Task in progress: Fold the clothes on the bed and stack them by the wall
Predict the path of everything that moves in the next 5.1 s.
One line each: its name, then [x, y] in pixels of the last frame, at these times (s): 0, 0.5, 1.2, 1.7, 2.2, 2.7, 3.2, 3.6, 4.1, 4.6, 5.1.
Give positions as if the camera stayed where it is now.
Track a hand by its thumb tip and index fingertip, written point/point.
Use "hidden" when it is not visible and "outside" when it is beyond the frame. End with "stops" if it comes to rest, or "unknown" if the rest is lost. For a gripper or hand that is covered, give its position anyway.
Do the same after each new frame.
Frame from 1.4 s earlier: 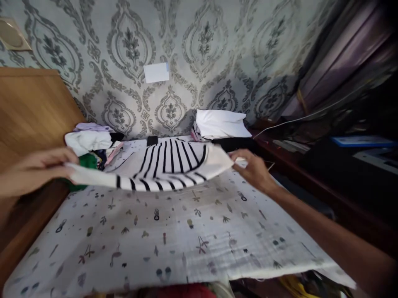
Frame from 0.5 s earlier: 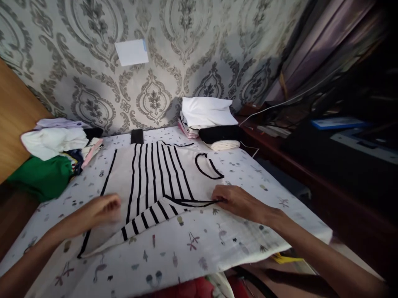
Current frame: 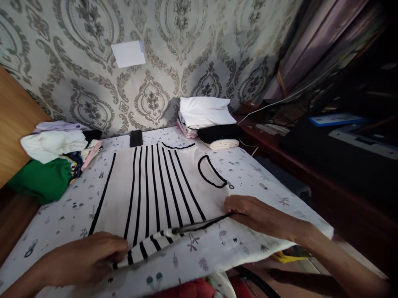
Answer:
white top with black stripes: [157, 195] [160, 197] [160, 193] [159, 198] [156, 207] [158, 206] [159, 206] [159, 208] [158, 205] [161, 196] [158, 187]
left hand: [103, 276]/[112, 272] [124, 152]/[124, 150] [120, 154]/[120, 154] [116, 157]/[115, 156] [105, 184]/[112, 180] [107, 181]/[113, 180] [141, 170]/[142, 163] [118, 177]/[114, 167] unknown
right hand: [230, 213]/[229, 219] [195, 150]/[195, 147] [183, 143]/[181, 139] [162, 145]/[161, 144] [173, 171]/[168, 172] [200, 153]/[196, 155] [165, 165]/[165, 154] [162, 170]/[163, 159] [222, 216]/[214, 203] [228, 194]/[224, 194] [215, 180]/[215, 173]

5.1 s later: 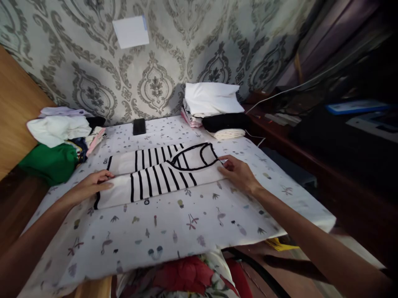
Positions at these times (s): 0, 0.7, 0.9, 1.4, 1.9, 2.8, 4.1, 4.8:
left hand: [115, 181]/[114, 179] [114, 175]/[112, 172] [112, 177]/[110, 171] [111, 177]/[111, 167] [136, 183]/[137, 169] [126, 178]/[128, 176] [147, 183]/[147, 166] [117, 174]/[119, 171]
right hand: [218, 166]/[217, 160] [177, 162]/[178, 161] [169, 161]/[169, 161] [171, 160]/[167, 158] [165, 174]/[162, 163] [176, 169]/[172, 161] [156, 174]/[151, 164] [162, 169]/[157, 163]

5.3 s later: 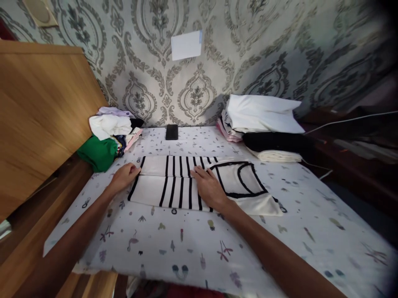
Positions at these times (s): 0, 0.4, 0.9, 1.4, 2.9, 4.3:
white top with black stripes: [188, 182] [191, 181] [217, 184] [217, 184] [213, 185] [235, 187]
left hand: [140, 168]/[136, 172] [147, 170]/[142, 171] [191, 159]/[184, 160] [199, 180]/[197, 165] [185, 176]/[180, 172] [237, 193]/[237, 181]
right hand: [200, 180]/[189, 172] [172, 169]/[167, 165] [202, 161]/[188, 160] [200, 174]/[198, 153] [198, 168]/[196, 161] [251, 177]/[246, 162]

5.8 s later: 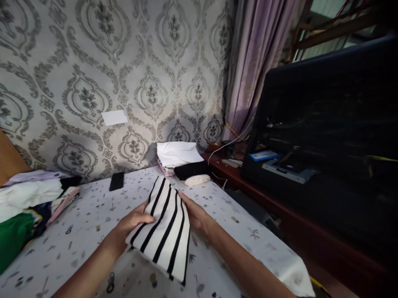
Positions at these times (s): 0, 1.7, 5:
white top with black stripes: [163, 228] [180, 149] [174, 152]
green polo shirt: [12, 238] hidden [39, 290]
left hand: [156, 221]/[160, 196] [166, 142]/[166, 138] unknown
right hand: [176, 191]/[166, 201] [191, 146]/[192, 143] [91, 289]/[95, 229]

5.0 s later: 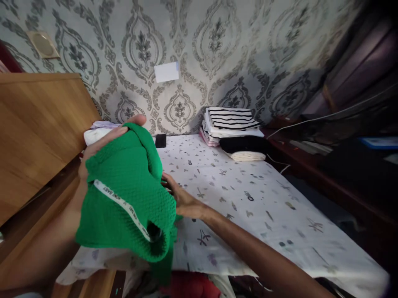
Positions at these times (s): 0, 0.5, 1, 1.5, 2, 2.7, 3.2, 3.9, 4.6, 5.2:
green polo shirt: [127, 195] [112, 196] [146, 222] [144, 220] [182, 204] [180, 200] [175, 200] [176, 205] [178, 205] [176, 210]
right hand: [164, 206]/[158, 170] [197, 188]/[199, 190] [207, 167]/[209, 169] [170, 243]/[168, 250] [227, 180]/[227, 184] [190, 261]/[184, 243] [201, 258]/[189, 259] [190, 221]/[188, 227] [192, 220]/[189, 226] [219, 193]/[215, 192]

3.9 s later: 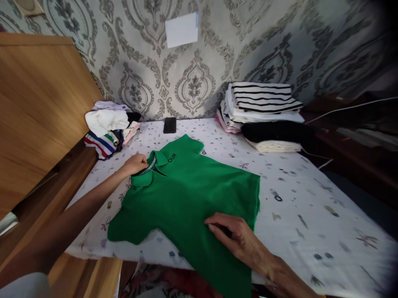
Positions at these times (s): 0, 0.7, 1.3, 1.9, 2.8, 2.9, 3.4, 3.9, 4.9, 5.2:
green polo shirt: [190, 203] [191, 203] [189, 207] [194, 205] [194, 199] [193, 199] [193, 200] [193, 199] [200, 182] [200, 184]
left hand: [150, 165]/[145, 165] [154, 157]/[149, 156] [149, 153]/[150, 152] [183, 134]/[182, 134] [138, 187]/[136, 185] [139, 180]/[139, 176] [140, 174]/[138, 174] [122, 204]/[142, 206] unknown
right hand: [207, 224]/[203, 228] [209, 223]/[205, 227] [244, 192]/[237, 190] [252, 173]/[257, 177] [230, 278]/[217, 265] [233, 276]/[219, 270] [235, 278]/[221, 274] [241, 284]/[222, 274] [254, 227]/[257, 204] [256, 233]/[256, 208]

